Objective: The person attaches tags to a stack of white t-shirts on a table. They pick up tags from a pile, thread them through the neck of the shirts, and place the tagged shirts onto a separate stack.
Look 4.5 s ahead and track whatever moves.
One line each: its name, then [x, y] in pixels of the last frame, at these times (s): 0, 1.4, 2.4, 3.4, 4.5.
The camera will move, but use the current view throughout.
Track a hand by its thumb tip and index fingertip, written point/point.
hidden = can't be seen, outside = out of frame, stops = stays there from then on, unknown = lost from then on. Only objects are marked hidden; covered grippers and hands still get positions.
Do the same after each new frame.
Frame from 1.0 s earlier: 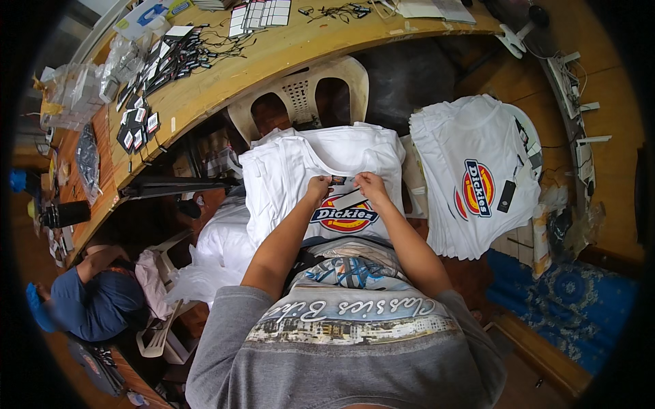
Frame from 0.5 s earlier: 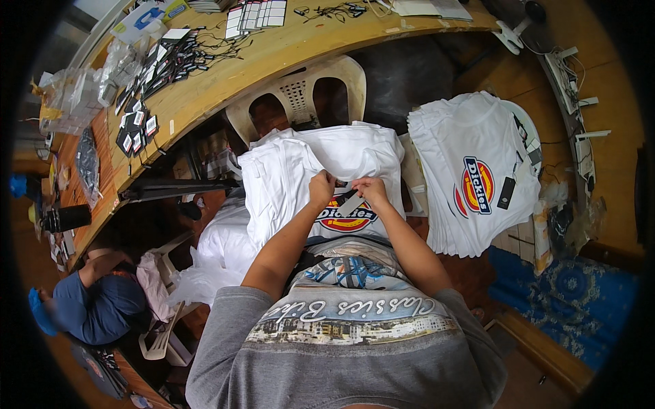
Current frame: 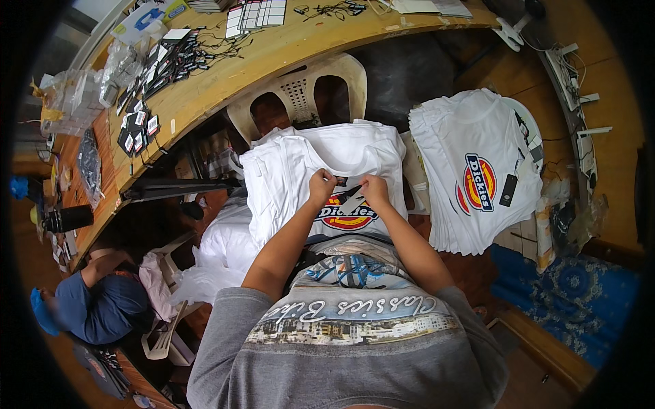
left hand: [333, 178]/[329, 180] [333, 173]/[331, 176] [337, 177]/[337, 180] [343, 183]/[344, 184] [338, 186]/[335, 186]
right hand: [363, 185]/[362, 184] [351, 183]/[352, 181] [345, 181]/[346, 180] [346, 182]/[348, 182] [341, 188]/[344, 189]

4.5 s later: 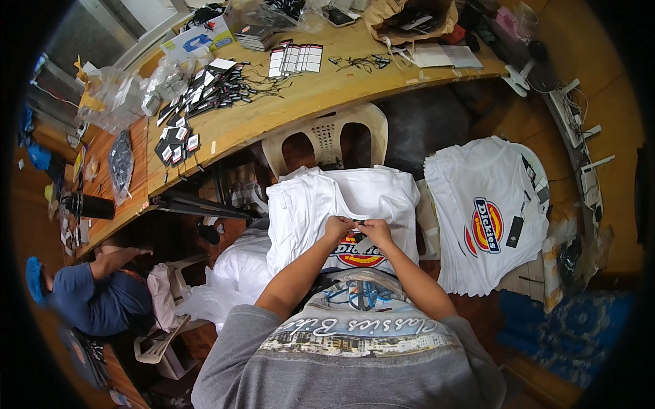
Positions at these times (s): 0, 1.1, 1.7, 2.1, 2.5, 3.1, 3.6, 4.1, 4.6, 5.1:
black and white hang tag with string: [359, 236] [364, 241] [364, 242] [368, 237] [359, 234] [379, 224] [397, 215] [401, 216] [399, 218] [384, 232]
left hand: [356, 224]/[354, 224] [354, 220]/[353, 221] [352, 221]/[352, 221] [348, 220]/[344, 225] [327, 217]/[322, 219] [342, 238]/[343, 238] [349, 222]/[348, 223] [354, 222]/[355, 223] [351, 222]/[351, 223] [358, 221]/[357, 222]
right hand: [359, 227]/[361, 228] [359, 223]/[361, 223] [358, 223]/[361, 219] [369, 216]/[370, 218] [368, 236]/[377, 228] [389, 224]/[391, 219] [393, 222]/[393, 220] [385, 223]/[382, 218] [367, 222]/[368, 215] [378, 225]/[376, 222]

